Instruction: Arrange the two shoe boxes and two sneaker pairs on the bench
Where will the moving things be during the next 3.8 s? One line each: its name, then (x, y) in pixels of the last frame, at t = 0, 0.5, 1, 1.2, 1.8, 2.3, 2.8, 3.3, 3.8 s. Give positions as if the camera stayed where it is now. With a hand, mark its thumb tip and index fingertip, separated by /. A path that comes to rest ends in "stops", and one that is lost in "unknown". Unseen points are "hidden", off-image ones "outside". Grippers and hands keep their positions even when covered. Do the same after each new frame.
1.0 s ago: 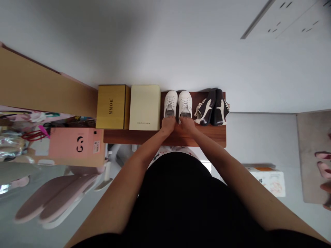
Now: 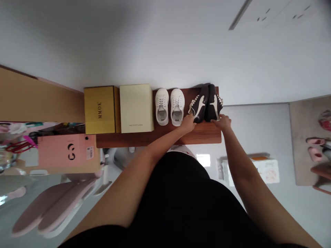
gold shoe box: (100, 110) (100, 110) (100, 110) (100, 110) (100, 110) (101, 111) (82, 113) (99, 117) (100, 112)
cream shoe box: (136, 108) (136, 108) (136, 108) (136, 108) (136, 108) (137, 110) (131, 117) (136, 117) (135, 110)
left hand: (194, 124)/(194, 117) (200, 124)/(200, 120) (200, 119)/(201, 117) (203, 117)/(203, 116) (154, 144)/(154, 145) (101, 132)/(104, 134) (95, 141)/(92, 139) (108, 144)/(116, 141) (111, 144)/(116, 136)
right hand: (212, 119)/(218, 116) (209, 123)/(211, 121) (209, 120)/(208, 117) (209, 118)/(209, 115) (179, 144)/(179, 141) (143, 129)/(146, 132) (129, 131)/(140, 129) (130, 142)/(131, 141) (133, 141)/(132, 137)

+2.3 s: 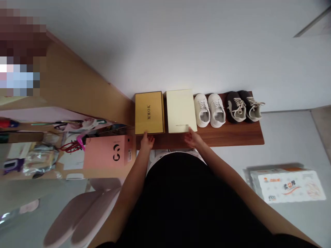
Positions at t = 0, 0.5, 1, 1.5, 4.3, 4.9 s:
black sneaker with cream laces: (236, 107) (236, 107) (236, 107) (236, 107) (243, 105) (244, 106)
black sneaker with cream laces: (250, 106) (250, 106) (250, 106) (250, 106) (255, 105) (260, 105)
left hand: (147, 132)/(149, 134) (151, 137)/(148, 135) (153, 143)/(158, 141) (154, 144)/(157, 137) (244, 119)/(236, 113) (191, 146)/(191, 144)
right hand: (188, 128)/(188, 132) (188, 125)/(195, 125) (174, 141)/(173, 141) (176, 140)/(173, 137) (258, 110)/(255, 117) (230, 140)/(227, 140)

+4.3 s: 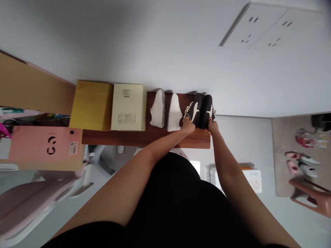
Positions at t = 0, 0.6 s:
left hand: (193, 125)/(189, 118) (134, 147)/(137, 145)
right hand: (209, 117)/(208, 123) (174, 145)/(173, 144)

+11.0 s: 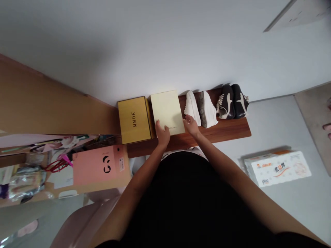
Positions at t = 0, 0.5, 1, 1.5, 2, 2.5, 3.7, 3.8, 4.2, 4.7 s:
black sneaker with cream laces: (240, 101) (240, 101) (240, 101) (240, 101) (240, 101) (240, 101) (234, 98) stops
left hand: (165, 127)/(159, 120) (198, 126)/(189, 117) (201, 124)/(195, 119) (202, 123)/(199, 118) (200, 114)/(197, 115) (205, 116)/(204, 114) (230, 114)/(228, 114) (230, 114)/(228, 114) (227, 113)/(227, 114) (170, 152)/(168, 151)
right hand: (183, 120)/(185, 115) (211, 126)/(215, 120) (207, 126)/(208, 122) (206, 124)/(206, 120) (204, 123)/(202, 120) (220, 116)/(219, 114) (236, 116)/(235, 113) (236, 115)/(234, 113) (235, 112)/(233, 111) (194, 152)/(192, 149)

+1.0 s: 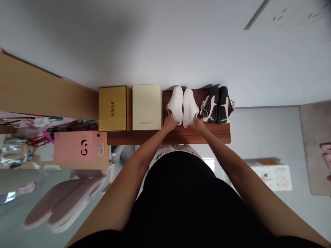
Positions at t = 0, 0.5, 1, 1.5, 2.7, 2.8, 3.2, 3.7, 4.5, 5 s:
gold shoe box: (113, 108) (113, 108) (113, 108) (113, 108) (113, 108) (113, 108) (113, 108) (113, 108) (96, 111) (115, 110)
left hand: (180, 123)/(176, 117) (182, 122)/(179, 118) (181, 114)/(178, 114) (184, 116)/(184, 114) (210, 119)/(210, 118) (210, 118)/(210, 118) (203, 117)/(204, 118) (144, 146)/(143, 145) (107, 134)/(103, 131) (122, 138)/(130, 134)
right hand: (186, 126)/(189, 123) (186, 124)/(187, 121) (184, 123)/(184, 119) (199, 119)/(200, 116) (219, 121)/(219, 118) (219, 120)/(218, 118) (213, 118)/(213, 115) (167, 150)/(166, 147) (138, 131)/(148, 130) (142, 138)/(142, 136)

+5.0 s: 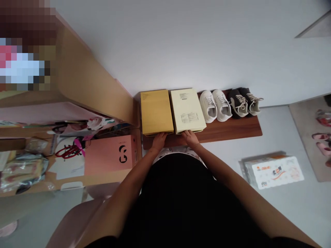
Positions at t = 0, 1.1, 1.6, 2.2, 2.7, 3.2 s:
white sneaker: (222, 105) (223, 104) (228, 103) (225, 104) stops
left hand: (163, 140)/(168, 135) (211, 127)/(211, 122) (213, 112)/(214, 115) (216, 116)/(211, 109) (249, 110)/(247, 111) (245, 112)/(241, 109)
right hand: (184, 136)/(181, 136) (222, 120)/(220, 116) (234, 113)/(232, 114) (238, 117)/(235, 114) (258, 107)/(255, 110) (257, 108)/(252, 113)

